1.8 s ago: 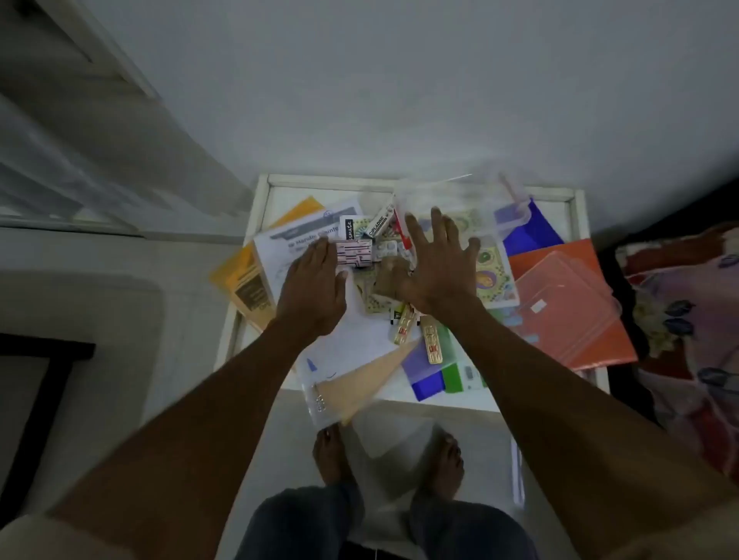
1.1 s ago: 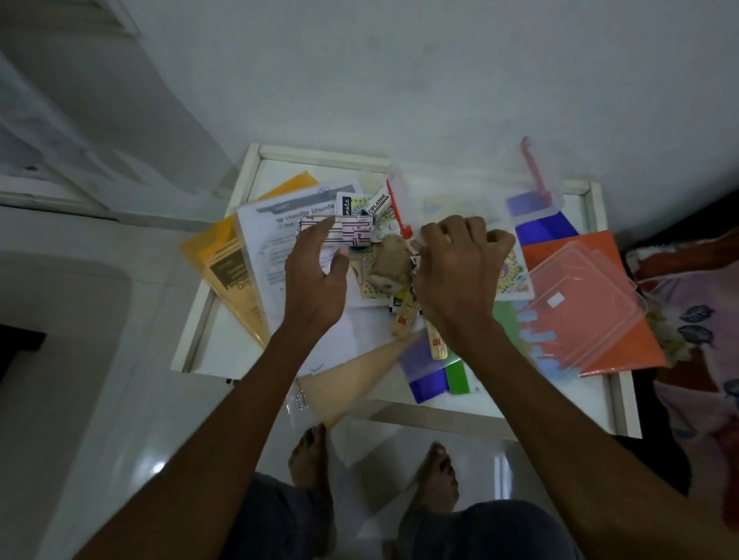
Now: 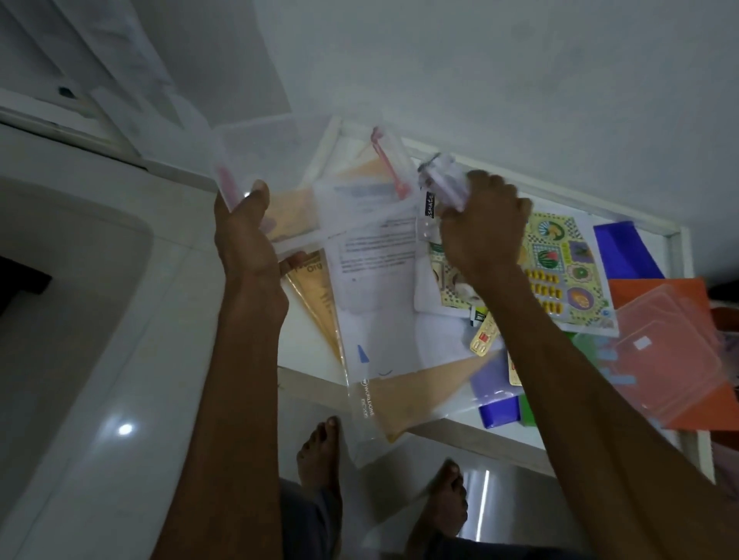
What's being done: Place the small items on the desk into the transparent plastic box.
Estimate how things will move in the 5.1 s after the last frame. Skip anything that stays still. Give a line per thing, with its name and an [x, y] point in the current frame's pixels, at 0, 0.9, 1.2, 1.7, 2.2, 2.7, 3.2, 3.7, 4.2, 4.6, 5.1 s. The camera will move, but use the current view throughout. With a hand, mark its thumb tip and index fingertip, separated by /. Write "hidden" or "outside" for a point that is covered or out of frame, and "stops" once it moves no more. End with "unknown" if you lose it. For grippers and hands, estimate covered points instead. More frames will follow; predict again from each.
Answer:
transparent plastic box with pink latches: [314, 180] [401, 193] [385, 198] [350, 194] [360, 197] [375, 197] [396, 199] [398, 204] [400, 206] [401, 206] [387, 205]
red and blue striped carton: [446, 181] [343, 200] [333, 206] [308, 204] [313, 205] [331, 207] [342, 209] [349, 212] [350, 216] [351, 214] [337, 214]
white ointment carton: [489, 194] [489, 194] [489, 194] [470, 204] [473, 204] [403, 184] [370, 201] [388, 217] [379, 217] [382, 220] [365, 222]
left hand: [261, 184]/[247, 183] [327, 191]/[345, 193] [320, 195]/[342, 202] [295, 191]/[303, 192] [297, 189]/[308, 196] [314, 190]/[330, 199] [328, 194]/[344, 199] [334, 193]/[348, 202] [340, 198]/[351, 206] [339, 197]/[353, 206] [326, 198]/[341, 207]
right hand: [450, 201]/[471, 184] [324, 212]/[346, 201] [328, 201]/[334, 177] [486, 177]/[495, 195] [470, 189]/[479, 199] [398, 168]/[420, 190] [354, 213]/[378, 214] [385, 222]/[400, 213] [375, 233]/[376, 235] [393, 242]/[395, 215] [410, 220]/[401, 202]

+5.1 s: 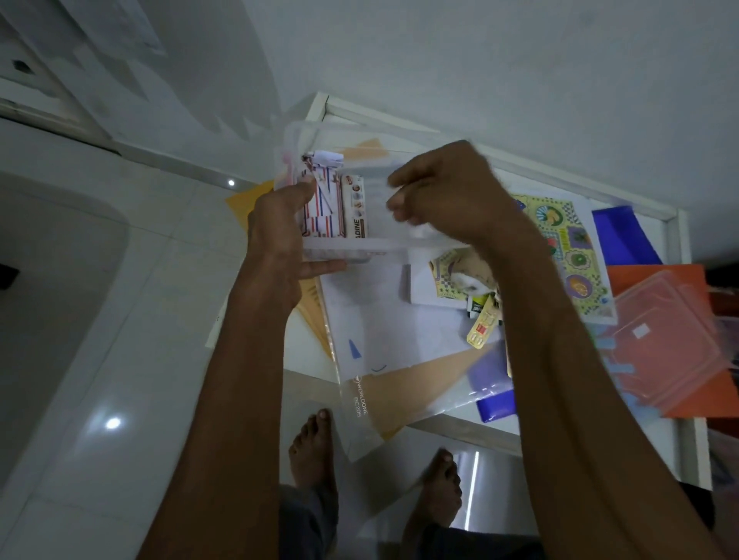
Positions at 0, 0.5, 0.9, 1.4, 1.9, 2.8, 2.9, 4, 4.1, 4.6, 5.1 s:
transparent plastic box with pink latches: [379, 188] [356, 183] [366, 182] [382, 178] [379, 177] [371, 180] [368, 181] [412, 201] [413, 202] [420, 202] [425, 206]
red and blue striped carton: [323, 199] [308, 191] [315, 190] [331, 190] [326, 188] [320, 182] [315, 184] [361, 204] [363, 204] [368, 205] [373, 206]
white ointment carton: [354, 207] [339, 196] [347, 196] [363, 198] [358, 193] [355, 189] [349, 193] [394, 216] [397, 216] [403, 215] [407, 218]
tan bandage roll: [472, 270] [468, 255] [462, 248] [423, 165] [390, 201] [393, 197] [388, 201] [436, 229] [437, 228] [443, 230] [445, 233]
blister pack of yellow capsules: [545, 277] [545, 277] [545, 277] [545, 277] [545, 277] [545, 277] [545, 277] [545, 269] [559, 252] [572, 174] [507, 222]
left hand: [311, 181]/[328, 190] [299, 175]/[314, 180] [305, 174]/[322, 184] [318, 175]/[338, 183] [310, 172]/[335, 180] [305, 169]/[325, 172] [297, 169]/[318, 175] [345, 187]/[365, 198] [348, 188]/[365, 198] [357, 187]/[371, 197] [362, 190]/[377, 195]
right hand: [403, 204]/[394, 185] [461, 241]/[471, 238] [451, 252]/[474, 232] [405, 166]/[427, 124] [391, 189]/[393, 161] [505, 187]/[496, 160] [541, 221]/[538, 202] [526, 272]/[547, 278] [543, 259]/[555, 267] [555, 169]/[614, 126] [505, 209]/[527, 186]

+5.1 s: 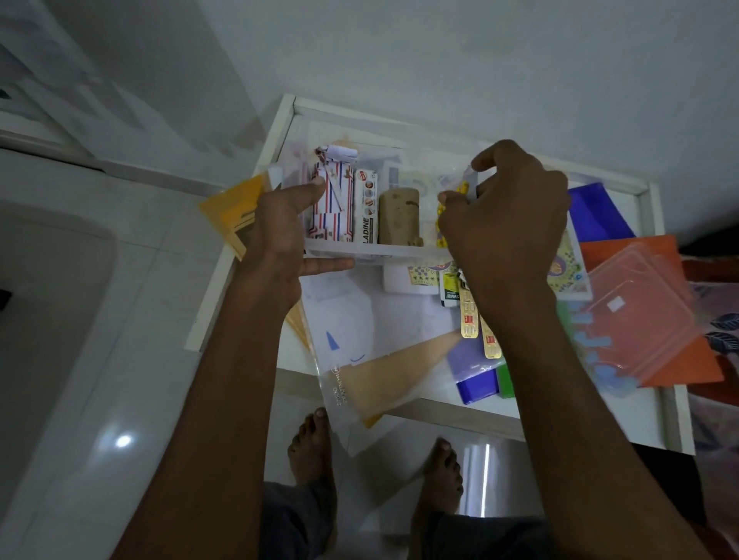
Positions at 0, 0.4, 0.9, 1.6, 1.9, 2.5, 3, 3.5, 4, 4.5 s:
transparent plastic box with pink latches: [385, 194] [385, 194] [387, 194] [378, 181] [378, 181] [376, 181] [375, 181] [376, 183] [376, 182] [387, 185]
white ointment carton: [366, 207] [363, 207] [366, 207] [361, 191] [360, 191] [358, 193] [356, 194] [357, 194] [358, 194] [372, 197]
tan bandage roll: [400, 217] [402, 219] [411, 220] [410, 193] [403, 195] [400, 197] [399, 199] [400, 199] [402, 199] [414, 206]
blister pack of yellow capsules: [457, 202] [444, 219] [447, 214] [452, 184] [428, 187] [425, 191] [425, 192] [425, 192] [428, 194] [440, 201]
small silver pill strip: [506, 246] [506, 246] [506, 246] [506, 246] [506, 246] [499, 240] [487, 256] [495, 240] [490, 232] [504, 222]
crumpled silver medicine strips: [476, 268] [476, 268] [476, 268] [476, 268] [476, 268] [476, 268] [476, 268] [478, 267] [481, 262] [494, 253]
right hand: [460, 190]/[479, 167] [459, 197]/[479, 164] [458, 219]/[488, 172] [473, 290]/[497, 298] [456, 306]/[492, 309] [491, 249]/[490, 232] [464, 279]/[470, 237] [472, 247]/[485, 236] [493, 239]/[497, 228] [471, 295]/[497, 312]

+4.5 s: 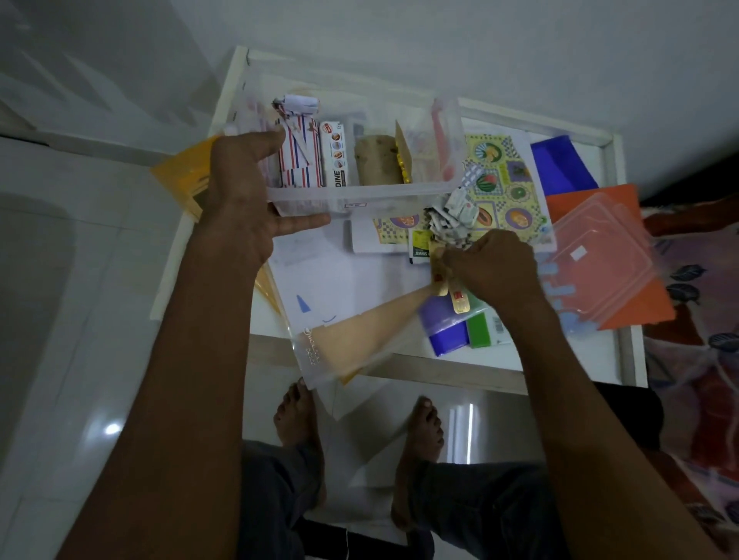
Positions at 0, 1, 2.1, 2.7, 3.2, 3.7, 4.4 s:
transparent plastic box with pink latches: [350, 141] [330, 173] stops
red and blue striped carton: [300, 147] [299, 182] stops
white ointment carton: [335, 154] [324, 188] stops
tan bandage roll: [378, 160] [362, 194] stops
blister pack of yellow capsules: [403, 154] [386, 188] stops
bunch of tan adhesive bandages: [450, 281] [464, 260] [496, 234] [479, 222] [486, 223] [467, 219] hidden
small silver pill strip: [469, 179] [469, 179] [469, 179] [469, 179] [463, 167] [478, 171] [502, 196]
left hand: [285, 133]/[308, 143] [242, 139]/[212, 119] [503, 242]/[502, 235] [474, 237]/[496, 222] [474, 232]/[494, 229] [477, 225]/[483, 227] [464, 221]/[487, 224]
right hand: [440, 251]/[466, 266] [449, 259]/[460, 258] [494, 249]/[489, 232] [487, 204]/[483, 215] [469, 176]/[458, 157] [476, 188]/[468, 179] [504, 219]/[515, 217]

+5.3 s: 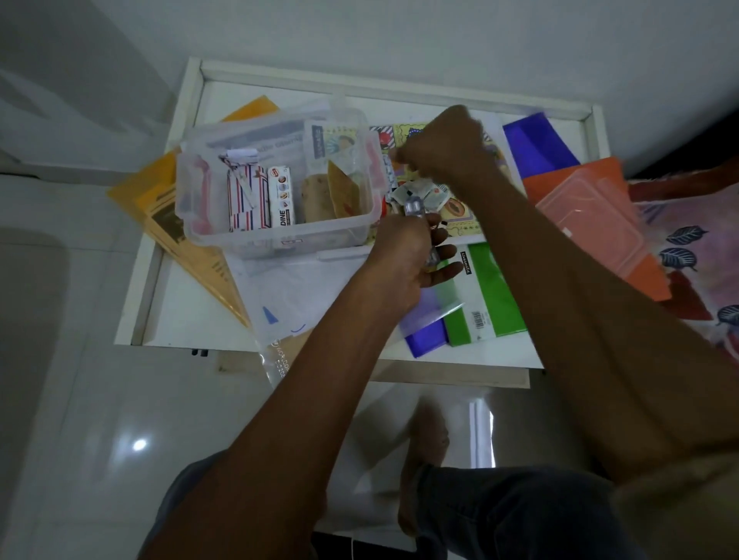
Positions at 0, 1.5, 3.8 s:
small silver pill strip: [416, 212] [436, 213] hidden
crumpled silver medicine strips: [421, 194] hidden [391, 232]
left hand: [421, 229]/[443, 220] [419, 216]/[462, 214] [321, 202]/[333, 211]
right hand: [398, 154]/[424, 159] [427, 217]/[451, 205] [324, 155]/[335, 111]

